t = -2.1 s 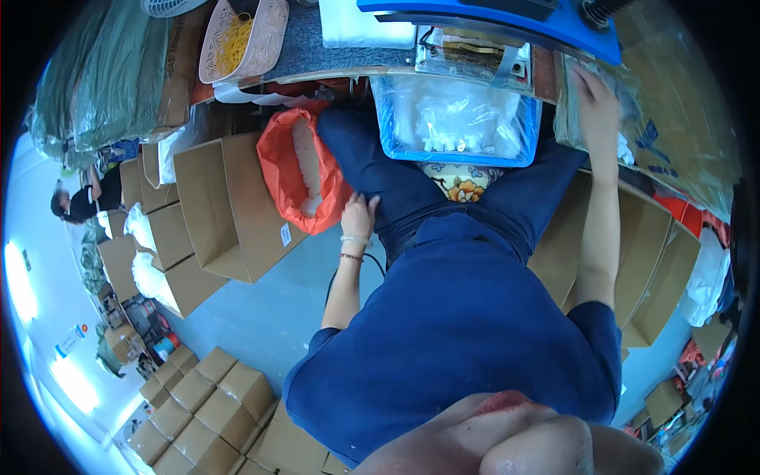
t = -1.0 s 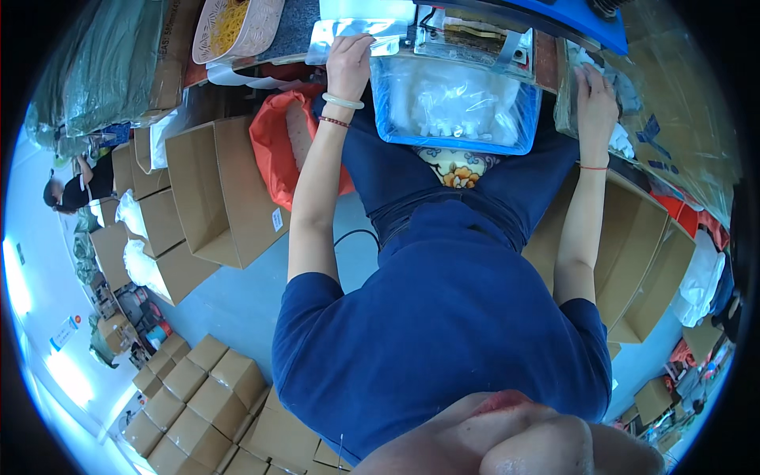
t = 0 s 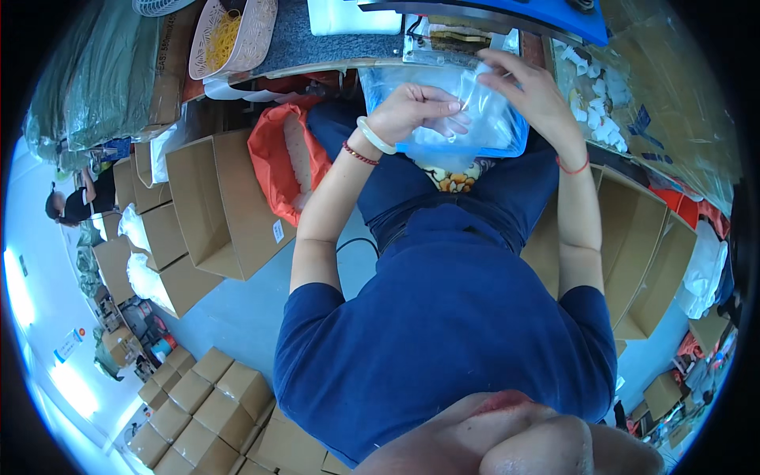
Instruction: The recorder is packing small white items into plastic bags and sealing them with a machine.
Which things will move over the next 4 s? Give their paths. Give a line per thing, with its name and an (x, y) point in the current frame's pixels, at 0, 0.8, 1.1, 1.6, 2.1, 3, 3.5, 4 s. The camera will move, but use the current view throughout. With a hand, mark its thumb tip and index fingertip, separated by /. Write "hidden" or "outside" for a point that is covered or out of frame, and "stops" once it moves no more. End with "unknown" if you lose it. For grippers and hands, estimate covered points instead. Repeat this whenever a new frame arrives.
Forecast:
clear plastic bag: (457, 119) (464, 82) (464, 82) hidden hidden hidden hidden hidden
clear plastic bag: hidden hidden (349, 22) (369, 59) (449, 94) (464, 82) (462, 79) hidden
small white ribbed plastic piece: hidden hidden hidden (571, 63) (481, 74) hidden hidden hidden
clear plastic bag: hidden hidden hidden hidden hidden (348, 22) (357, 56) (428, 96)
small white ribbed plastic piece: hidden hidden hidden hidden hidden hidden (582, 73) (466, 70)
left hand: (455, 107)/(464, 109) (365, 6)/outside (359, 14)/outside (361, 65)/(361, 59) (436, 97)/(436, 93) (453, 70)/(465, 73) (373, 70)/(369, 48) (411, 90)/(410, 77)
right hand: (488, 81)/(485, 64) (568, 65)/(574, 53) (573, 70)/(584, 69) (563, 75)/(565, 61) (482, 82)/(483, 65) (564, 59)/(565, 43) (576, 72)/(580, 60) (470, 79)/(473, 56)

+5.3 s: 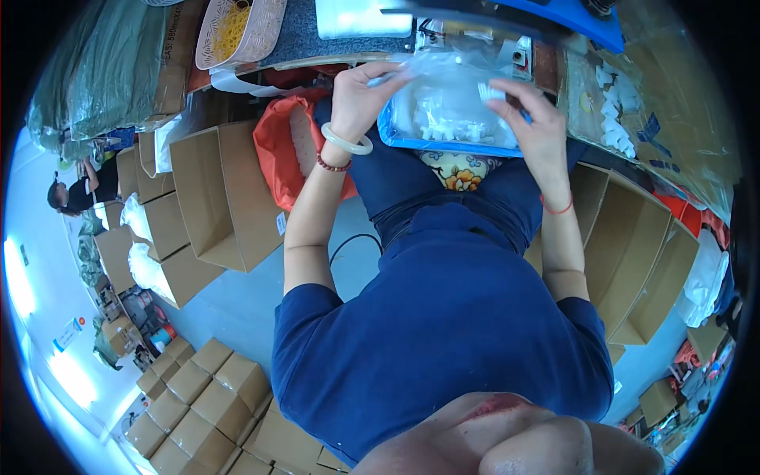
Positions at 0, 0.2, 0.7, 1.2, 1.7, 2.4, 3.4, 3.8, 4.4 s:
clear plastic bag: (442, 81) (456, 91) (474, 74) (466, 79) hidden hidden hidden hidden hidden
small white ribbed plastic piece: (490, 91) (489, 70) hidden hidden hidden hidden hidden hidden hidden
clear plastic bag: hidden hidden (361, 17) (355, 26) (443, 83) (477, 77) hidden hidden hidden
small white ribbed plastic piece: hidden hidden hidden (586, 70) (491, 79) hidden hidden hidden hidden
clear plastic bag: hidden hidden hidden hidden hidden hidden (455, 87) (467, 106) (468, 77)
left hand: (408, 77)/(403, 68) (434, 92)/(433, 85) (460, 66)/(469, 69) (389, 50)/(379, 23) (415, 88)/(412, 81) (464, 67)/(475, 69) (429, 95)/(428, 88) (459, 95)/(468, 100) (388, 50)/(377, 23)
right hand: (493, 108)/(495, 87) (492, 85)/(495, 61) (568, 63)/(572, 52) (579, 69)/(590, 65) (489, 92)/(491, 71) (571, 69)/(575, 54) (497, 84)/(495, 55) (507, 65)/(507, 47) (575, 66)/(578, 55)

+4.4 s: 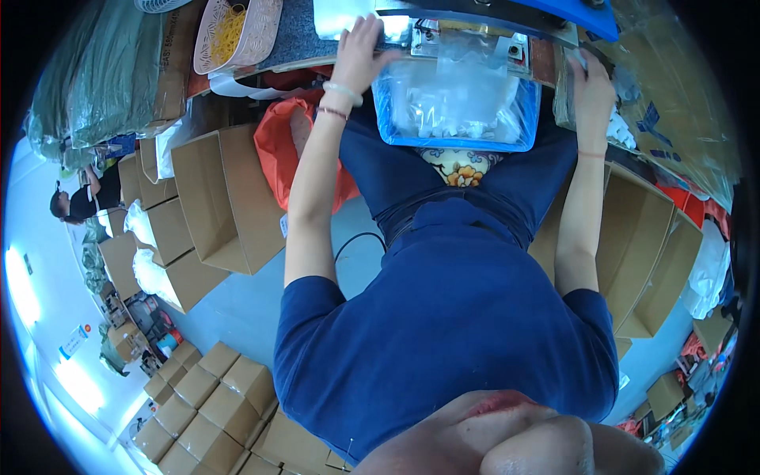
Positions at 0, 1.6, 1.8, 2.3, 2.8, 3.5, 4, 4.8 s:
clear plastic bag: (359, 21) (472, 77) (472, 77) hidden hidden hidden hidden hidden
clear plastic bag: hidden (362, 20) (373, 35) (368, 47) (456, 94) (470, 108) (470, 127) (477, 75)
small white ribbed plastic piece: hidden hidden hidden hidden hidden (516, 82) (498, 85) hidden
left hand: (391, 47)/(379, 21) (396, 34)/(382, 11) (395, 60)/(390, 39) (381, 51)/(382, 41) (456, 111)/(459, 108) (463, 109)/(463, 105) (471, 125)/(477, 125) (389, 53)/(384, 33)
right hand: (577, 63)/(580, 51) (587, 65)/(593, 53) (582, 74)/(584, 58) (593, 68)/(601, 58) (578, 66)/(583, 62) (522, 93)/(526, 74) (506, 87)/(503, 70) (589, 71)/(599, 66)

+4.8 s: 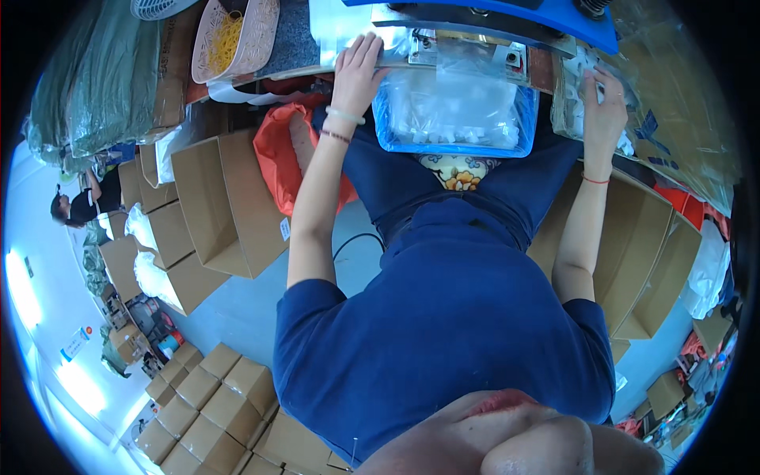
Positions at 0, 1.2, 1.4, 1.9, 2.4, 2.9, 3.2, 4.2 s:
clear plastic bag: (361, 40) (469, 85) (464, 80) hidden hidden hidden hidden hidden
clear plastic bag: hidden hidden (349, 29) (433, 82) (460, 114) (468, 80) (468, 80) hidden
small white ribbed plastic piece: hidden hidden hidden (483, 87) (485, 64) hidden hidden hidden
clear plastic bag: hidden hidden hidden hidden hidden (353, 25) (354, 49) (444, 99)
small white ribbed plastic piece: hidden hidden hidden hidden hidden hidden (585, 78) (486, 71)
left hand: (381, 61)/(375, 41) (453, 72)/(462, 74) (396, 44)/(384, 26) (401, 84)/(394, 76) (454, 102)/(463, 104) (395, 40)/(388, 36) (369, 68)/(368, 61) (422, 94)/(421, 83)
right hand: (584, 74)/(594, 68) (568, 91)/(570, 84) (578, 81)/(577, 73) (489, 99)/(489, 79) (506, 75)/(505, 61) (569, 66)/(570, 53) (569, 83)/(577, 69) (485, 87)/(488, 61)

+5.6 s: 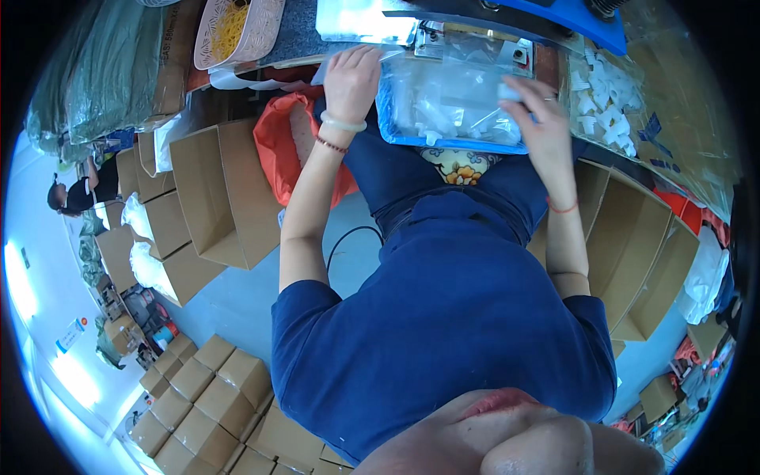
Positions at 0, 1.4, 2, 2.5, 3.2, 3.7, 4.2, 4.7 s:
clear plastic bag: (361, 57) (478, 80) (474, 77) hidden hidden hidden hidden hidden
clear plastic bag: hidden hidden (354, 44) (359, 34) (467, 119) (484, 77) (475, 73) hidden
small white ribbed plastic piece: hidden hidden (562, 81) (489, 102) (489, 84) hidden hidden hidden
clear plastic bag: hidden hidden hidden hidden hidden hidden (373, 37) (341, 30)
small white ribbed plastic piece: hidden hidden hidden hidden hidden hidden (530, 91) (478, 93)
left hand: (377, 65)/(379, 53) (465, 59)/(477, 65) (367, 61)/(369, 54) (370, 50)/(372, 40) (457, 111)/(464, 110) (450, 63)/(451, 61) (385, 63)/(385, 54) (372, 26)/(371, 21)
right hand: (507, 101)/(510, 78) (576, 77)/(576, 66) (557, 88)/(561, 75) (483, 112)/(486, 95) (492, 87)/(492, 71) (575, 90)/(573, 75) (536, 96)/(542, 79) (475, 104)/(477, 88)

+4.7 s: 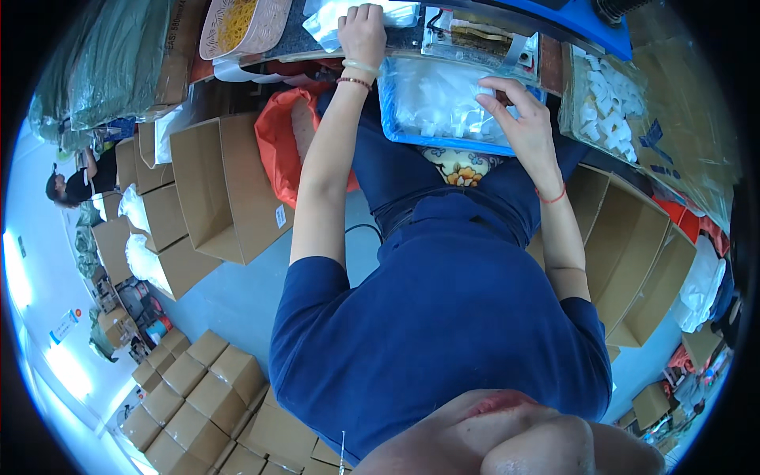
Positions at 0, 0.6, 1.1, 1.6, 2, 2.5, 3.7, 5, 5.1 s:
clear plastic bag: (354, 24) (451, 84) (469, 114) (473, 98) (477, 108) (485, 80) hidden hidden hidden
small white ribbed plastic piece: (487, 93) (489, 80) (498, 86) (498, 72) (496, 58) hidden hidden hidden hidden
left hand: (384, 22)/(384, 17) (432, 77)/(429, 67) (468, 110)/(469, 111) (473, 98)/(472, 96) (478, 93)/(484, 93) (454, 57)/(452, 53) (463, 96)/(471, 99) (466, 60)/(476, 62) (469, 62)/(478, 62)
right hand: (483, 103)/(486, 88) (489, 95)/(493, 75) (497, 92)/(495, 76) (500, 80)/(501, 65) (522, 74)/(520, 59) (584, 73)/(584, 61) (515, 71)/(513, 59) (585, 84)/(592, 71) (591, 88)/(596, 75)

